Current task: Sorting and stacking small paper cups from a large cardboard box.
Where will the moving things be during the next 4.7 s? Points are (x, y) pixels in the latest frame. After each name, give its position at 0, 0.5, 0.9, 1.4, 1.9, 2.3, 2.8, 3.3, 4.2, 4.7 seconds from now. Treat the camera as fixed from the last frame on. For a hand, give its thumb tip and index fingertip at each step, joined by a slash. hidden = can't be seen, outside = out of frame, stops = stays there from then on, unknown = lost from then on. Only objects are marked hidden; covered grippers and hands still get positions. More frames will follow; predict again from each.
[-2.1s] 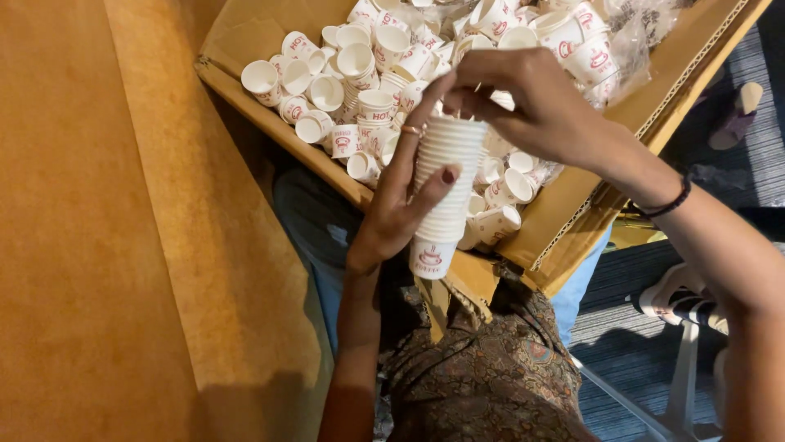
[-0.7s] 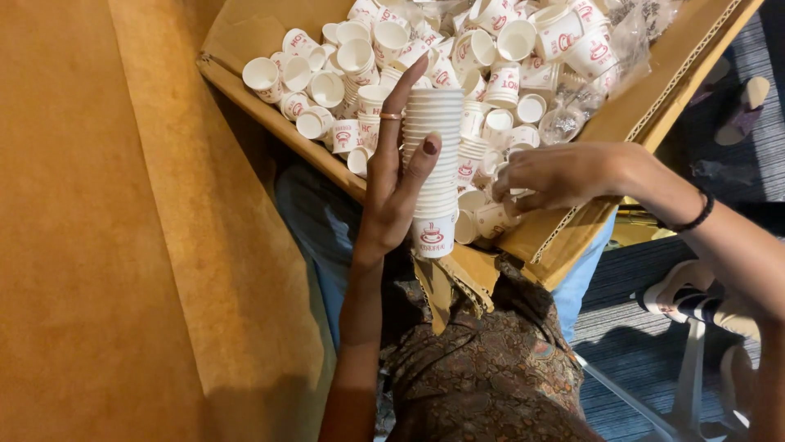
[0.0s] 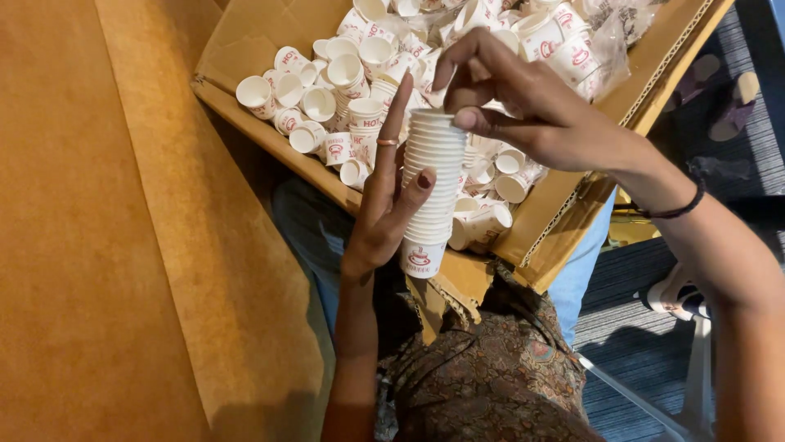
tall stack of white paper cups: (430, 193) (422, 185) (425, 187) (420, 186) (313, 143) (327, 126) (365, 111) (422, 122) (455, 133) (452, 163)
clear plastic sleeve: (537, 98) (535, 95) (542, 90) (511, 61) (460, 106) (471, 135) (453, 204) (473, 214) (505, 201) (525, 190)
left hand: (431, 172)/(399, 92) (440, 192)/(398, 98) (446, 194)/(401, 91) (440, 202)/(394, 96) (328, 151)/(224, 115) (361, 128)/(201, 165) (410, 118)/(247, 98) (444, 123)/(368, 33) (475, 229)/(391, 88) (470, 245)/(451, 224)
right hand: (457, 114)/(446, 83) (587, 108)/(563, 121) (579, 83)/(549, 77) (585, 45)/(589, 49) (511, 87)/(510, 74) (503, 119)/(501, 102) (471, 189)/(468, 140) (468, 167)/(470, 154) (503, 152)/(511, 146) (517, 148)/(521, 134)

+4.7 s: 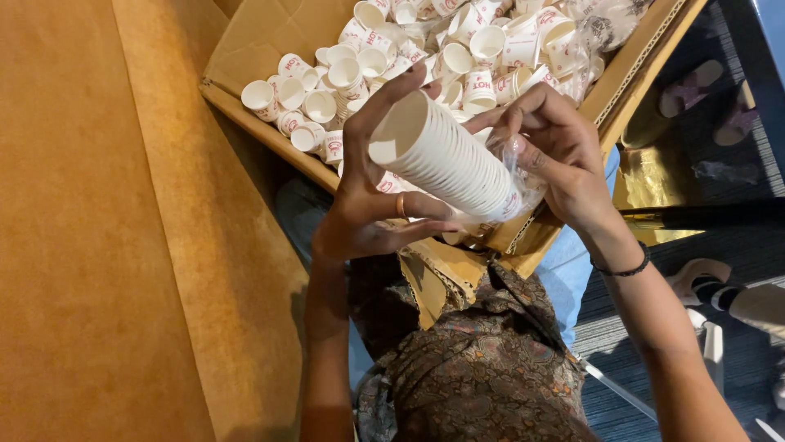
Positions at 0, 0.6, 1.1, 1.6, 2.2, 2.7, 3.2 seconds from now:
tall stack of white paper cups: (448, 160) (451, 148) (454, 125) (461, 142) (490, 180) (442, 221) (456, 148)
clear plastic sleeve: (518, 184) (514, 189) (492, 204) (484, 208) (496, 171) (442, 209) (459, 138)
left hand: (466, 237)/(447, 215) (459, 202)/(450, 172) (446, 196)/(438, 191) (435, 166)/(434, 166) (412, 167)/(406, 175) (394, 128)/(383, 130) (430, 104)/(389, 45)
right hand: (510, 145)/(514, 132) (516, 137)/(516, 133) (505, 148)/(505, 131) (499, 144)/(506, 129) (490, 101)/(503, 75) (443, 109)/(450, 98) (434, 184)/(451, 98)

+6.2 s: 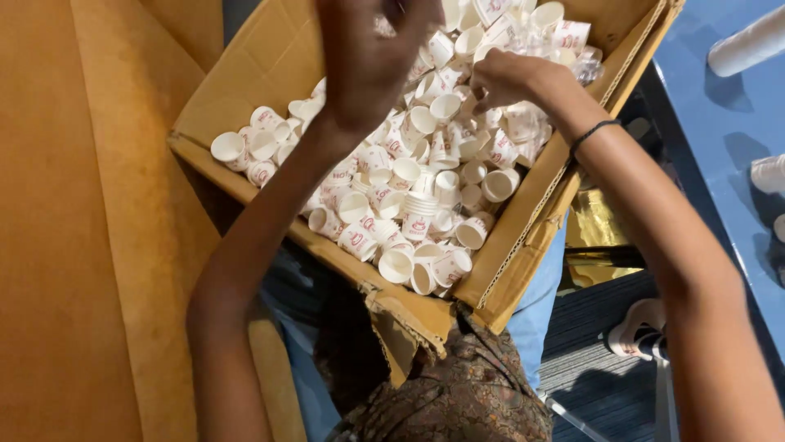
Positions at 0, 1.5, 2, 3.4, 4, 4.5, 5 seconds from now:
stack of white paper cups: hidden (435, 41) (397, 49) (406, 54) (403, 65) (401, 54) (402, 69)
left hand: (461, 1)/(447, 27) (401, 34)/(409, 17) (413, 46)/(394, 38) (416, 54)/(396, 42) (416, 78)/(407, 68) (410, 60)/(391, 46) (411, 68)/(407, 82)
right hand: (479, 111)/(482, 97) (443, 66)/outside (471, 88)/(475, 46) (433, 93)/(447, 73) (418, 92)/(410, 47) (435, 93)/(431, 66) (430, 65)/(422, 7)

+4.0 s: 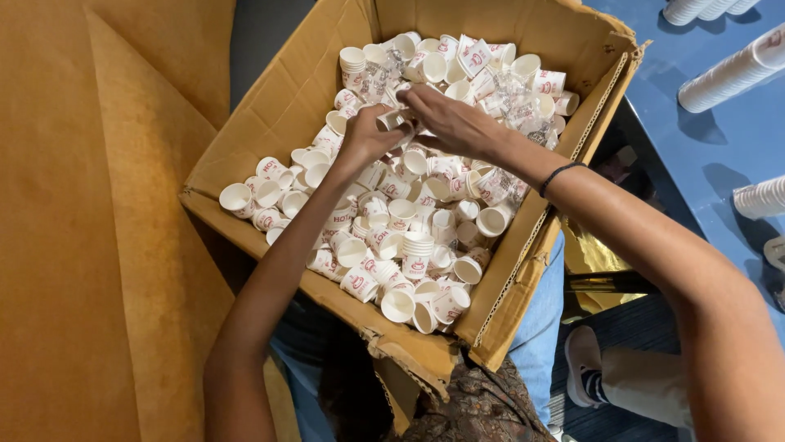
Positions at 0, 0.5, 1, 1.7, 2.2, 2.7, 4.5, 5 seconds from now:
stack of white paper cups: (397, 118) (395, 108) (396, 124) (387, 124) (395, 126) (405, 120) hidden (373, 108)
short stack of paper cups: (417, 253) (417, 253) (417, 253) (417, 253) (417, 253) (417, 253) (417, 253) (408, 161)
left hand: (411, 130)/(401, 119) (404, 114)/(384, 101) (405, 123)/(402, 134) (396, 135)/(372, 122) (405, 141)/(380, 132) (414, 132)/(398, 123) unknown
right hand: (414, 143)/(403, 102) (430, 140)/(425, 115) (424, 118)/(412, 68) (450, 222)/(422, 196) (463, 264)/(441, 252) (441, 138)/(449, 93) (436, 259)/(405, 217) (409, 189)/(405, 153)

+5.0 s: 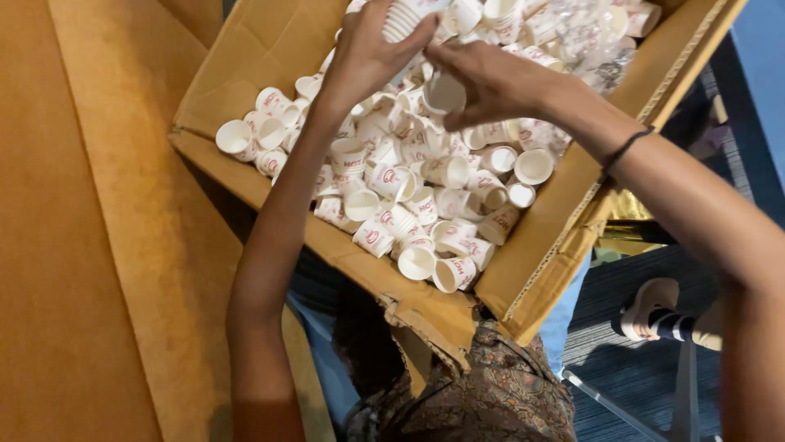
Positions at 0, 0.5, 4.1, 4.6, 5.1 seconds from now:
stack of white paper cups: (411, 15) (402, 51) (400, 51) (419, 48) (433, 56)
short stack of paper cups: (446, 88) (439, 29) hidden hidden hidden
left hand: (434, 19)/outside (420, 49)/(416, 37) outside/(430, 39) (416, 6)/(433, 40) (434, 10)/outside
right hand: (445, 124)/(442, 79) (456, 56)/(451, 31) (505, 126)/(501, 97) unknown

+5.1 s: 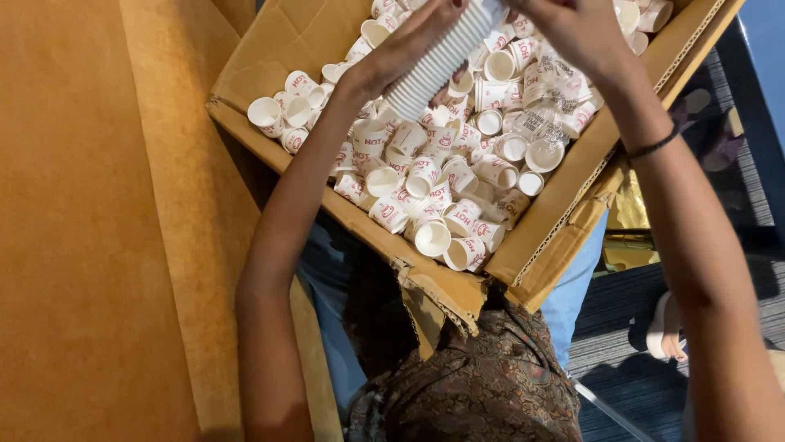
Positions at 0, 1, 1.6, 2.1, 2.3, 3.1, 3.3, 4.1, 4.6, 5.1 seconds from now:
stack of white paper cups: (448, 55) (489, 44) (496, 55) (494, 60) (498, 59) (497, 71) (502, 74) (436, 186) stops
left hand: (451, 9)/(467, 1) (495, 19)/outside (502, 32)/(508, 7) (502, 35)/(517, 19) (501, 35)/(515, 21) (507, 46)/(521, 32) (512, 52)/(523, 30) (448, 177)/(461, 159) (446, 178)/(453, 163) (445, 182)/(450, 165)

